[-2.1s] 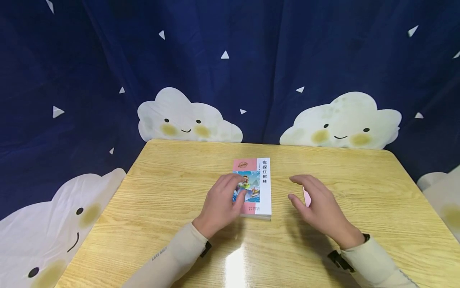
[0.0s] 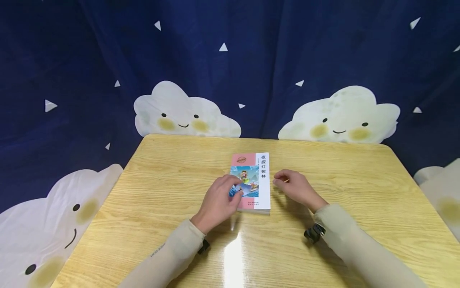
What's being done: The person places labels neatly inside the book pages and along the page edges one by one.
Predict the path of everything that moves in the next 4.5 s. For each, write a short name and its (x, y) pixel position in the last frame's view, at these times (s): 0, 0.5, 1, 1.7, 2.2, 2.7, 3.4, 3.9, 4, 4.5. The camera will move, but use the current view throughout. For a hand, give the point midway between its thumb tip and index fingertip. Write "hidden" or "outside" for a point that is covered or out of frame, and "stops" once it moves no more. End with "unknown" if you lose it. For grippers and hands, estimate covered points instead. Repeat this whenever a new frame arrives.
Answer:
paperback book with pink illustrated cover: (250, 182) (250, 182) (250, 182) (250, 182) (251, 183) (252, 178) (250, 176) (250, 178) (251, 178) (261, 180)
left hand: (244, 188) (246, 192) (248, 193) (247, 192) (245, 191) (255, 188) (267, 188) (261, 186) (260, 185) (263, 179)
right hand: (276, 179) (273, 180) (270, 189) (271, 188) (271, 187) (271, 178) (267, 175) (270, 179) (271, 180) (276, 190)

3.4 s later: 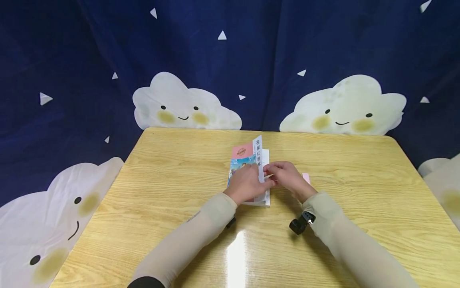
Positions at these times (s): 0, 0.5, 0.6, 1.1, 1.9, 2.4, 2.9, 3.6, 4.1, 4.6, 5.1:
paperback book with pink illustrated cover: (249, 170) (250, 171) (251, 171) (261, 173) (257, 173) (261, 172) stops
left hand: (268, 181) (261, 180) (260, 178) (263, 173) (245, 162) (240, 165) (236, 171) (234, 175) (231, 171) (251, 180) (254, 184)
right hand: (267, 169) (270, 172) (271, 173) (277, 183) (288, 188) (294, 187) (297, 186) (265, 166) (259, 168) stops

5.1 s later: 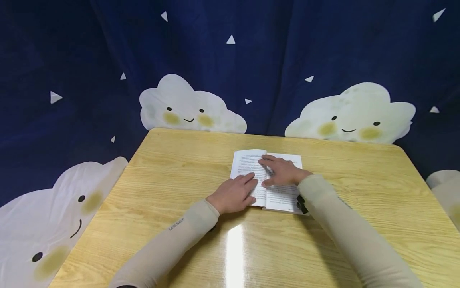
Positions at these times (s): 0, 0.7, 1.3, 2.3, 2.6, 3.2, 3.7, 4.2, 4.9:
narrow pink sticky label pad: hidden hidden hidden (312, 191) (312, 191) (312, 191) (312, 191) (312, 190) (322, 185)
right hand: (262, 171) (261, 173) (260, 174) (301, 158) (307, 165) (317, 175) (318, 189) (314, 193) (327, 190)

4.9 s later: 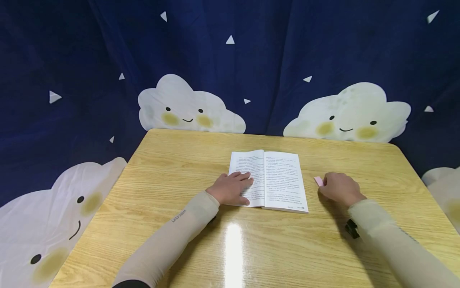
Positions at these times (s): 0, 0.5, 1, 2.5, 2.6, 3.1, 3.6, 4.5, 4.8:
narrow pink sticky label pad: (321, 183) (326, 181) (325, 181) (330, 182) (330, 182) (331, 183) (330, 182) stops
right hand: (326, 189) (331, 187) (331, 184) (337, 183) (337, 183) (338, 182) (336, 185) (333, 184) (332, 184)

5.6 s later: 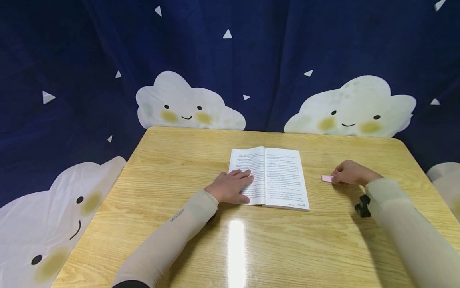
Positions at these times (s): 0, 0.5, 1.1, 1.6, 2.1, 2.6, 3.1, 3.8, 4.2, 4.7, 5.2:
single pink sticky label: hidden hidden hidden hidden (331, 176) (332, 176) (332, 176) (331, 175) (331, 176) (327, 172) (314, 166)
right hand: (334, 182) (334, 181) (335, 181) (335, 179) (335, 179) (336, 177) (336, 177) (336, 178) (336, 179) (331, 174) (318, 168)

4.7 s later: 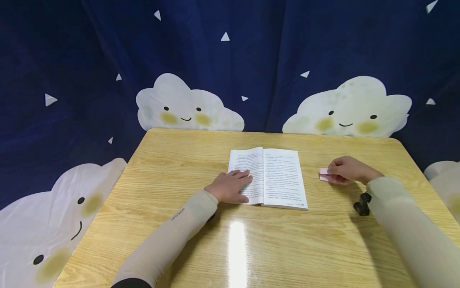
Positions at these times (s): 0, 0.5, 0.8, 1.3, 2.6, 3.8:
single pink sticky label: (325, 171) (312, 166) (305, 161) (301, 162) stops
right hand: (329, 173) (316, 168) (310, 165) (306, 165) (303, 164) (302, 164)

